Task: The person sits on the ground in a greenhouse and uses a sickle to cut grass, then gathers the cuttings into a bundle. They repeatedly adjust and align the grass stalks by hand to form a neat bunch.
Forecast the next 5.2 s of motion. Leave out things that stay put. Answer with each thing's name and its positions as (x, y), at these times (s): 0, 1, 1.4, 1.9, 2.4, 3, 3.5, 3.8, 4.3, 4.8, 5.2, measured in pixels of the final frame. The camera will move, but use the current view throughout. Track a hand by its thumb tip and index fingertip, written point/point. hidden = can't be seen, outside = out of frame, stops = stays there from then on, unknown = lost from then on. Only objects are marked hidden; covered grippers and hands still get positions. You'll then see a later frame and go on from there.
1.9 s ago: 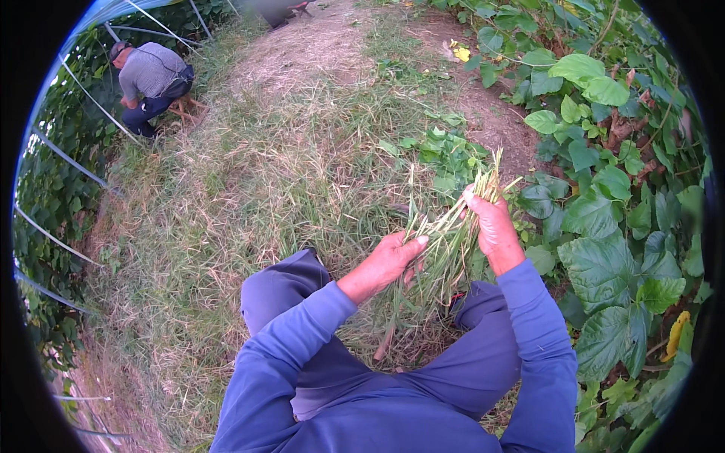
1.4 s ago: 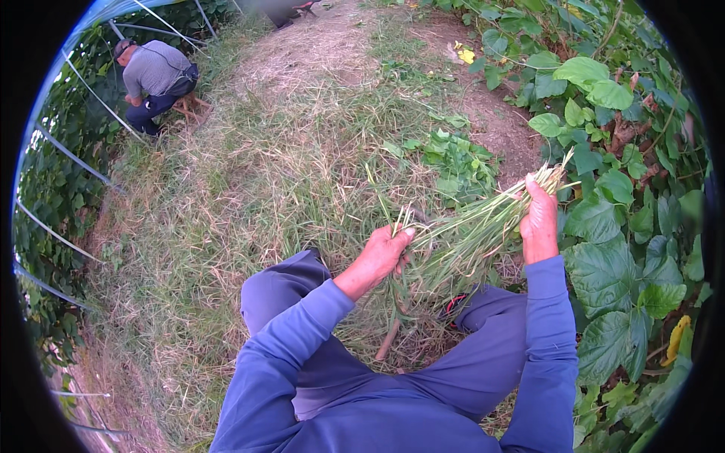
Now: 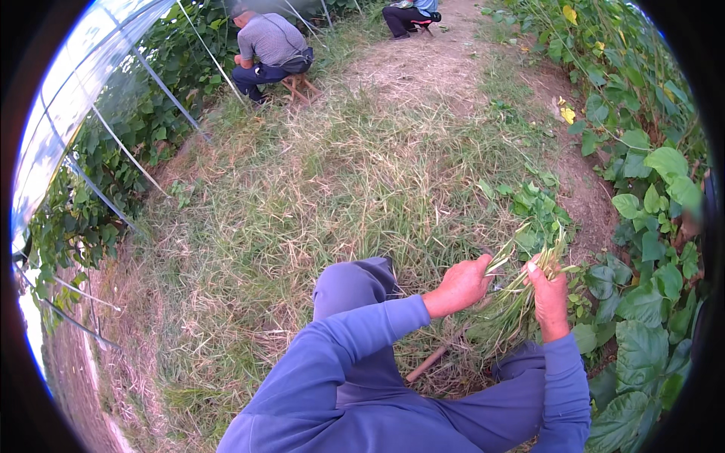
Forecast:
bundle of cut grass stalks: (523, 290) (519, 297) (516, 298) (515, 297) (516, 299) (517, 300) (520, 299) (523, 297) (540, 288) (539, 290) (529, 291)
left hand: (493, 271)/(486, 264) (498, 282)/(490, 275) (502, 282)/(491, 276) (503, 281)/(491, 277) (503, 276)/(502, 274) (506, 283)/(504, 281) (506, 286)/(506, 280) (504, 287)/(503, 284) (496, 278)/(487, 282) (491, 270)/(483, 271) (488, 277)/(481, 273)
right hand: (532, 265)/(533, 260) (527, 268)/(528, 262) (525, 268)/(527, 263) (523, 268)/(527, 263) (519, 270)/(519, 266) (516, 271)/(517, 265) (521, 270)/(522, 266) (529, 266)/(531, 260) (558, 254)/(559, 251) (553, 257)/(553, 253) (531, 266)/(531, 260)

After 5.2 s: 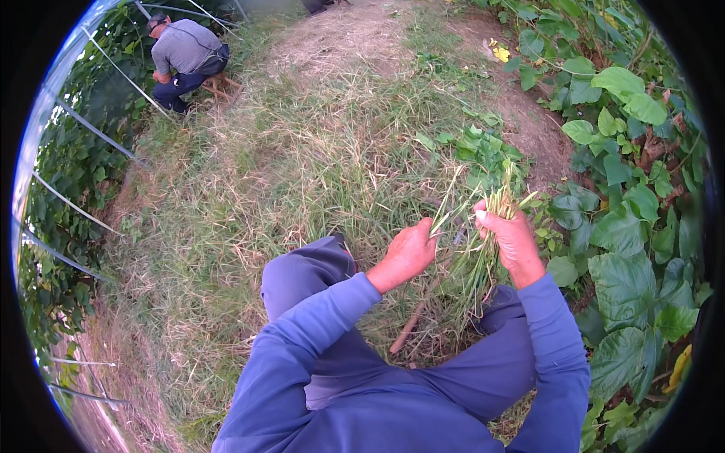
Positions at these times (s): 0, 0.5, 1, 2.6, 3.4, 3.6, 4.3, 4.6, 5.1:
bundle of cut grass stalks: (485, 241) (481, 248) (483, 244) (554, 220) (544, 220) (543, 221) (539, 222) (540, 222) (534, 224)
small tuft of grass stalks: (436, 228) (448, 248) (449, 251) (358, 190) (377, 188) (391, 197) (399, 203) stops
left hand: (438, 233)/(429, 231) (447, 254)/(439, 246) (444, 259)/(440, 249) (352, 170)/(355, 174) (387, 192)/(387, 185) (398, 202)/(395, 196) (410, 207)/(409, 213) (414, 207)/(413, 213) (417, 208)/(414, 216)
right hand: (481, 214)/(480, 207) (475, 216)/(476, 211) (477, 214)/(477, 207) (594, 190)/(593, 193) (574, 187)/(574, 189) (570, 186)/(569, 188) (561, 186)/(561, 187) (560, 185)/(560, 186) (553, 186)/(550, 186)

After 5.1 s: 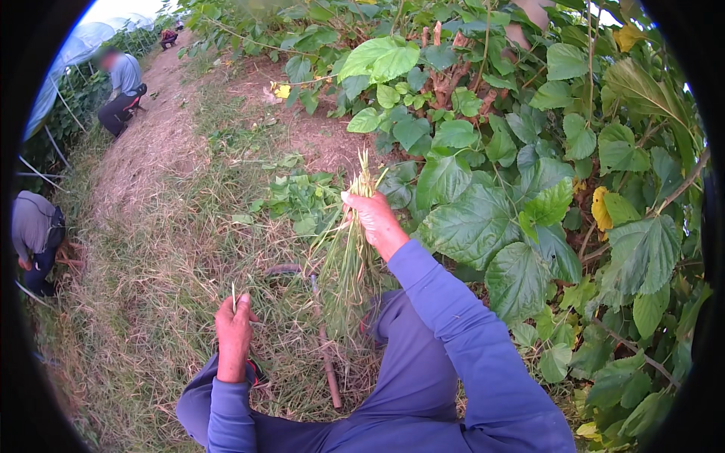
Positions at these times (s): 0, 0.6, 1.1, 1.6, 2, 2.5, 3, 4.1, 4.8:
bundle of cut grass stalks: (350, 238) (339, 245) (319, 260) (304, 296) (304, 299) (300, 294) (297, 302) (306, 302) (302, 309)
small tuft of grass stalks: (233, 299) (240, 301) (255, 304) (282, 309) hidden hidden hidden hidden hidden
left hand: (244, 296)/(249, 302) (250, 298)/(253, 305) (269, 299)/(269, 304) (286, 306)/(291, 298) (295, 307)/(304, 294) (326, 320)/(307, 295) (325, 325)/(322, 313) (325, 328)/(323, 319) (324, 330)/(322, 320)
right hand: (345, 195)/(345, 196) (329, 207)/(332, 207) (300, 238)/(304, 237) (284, 271)/(284, 267) (287, 272)/(286, 265) (284, 274)/(285, 264) (279, 283)/(279, 276) unknown

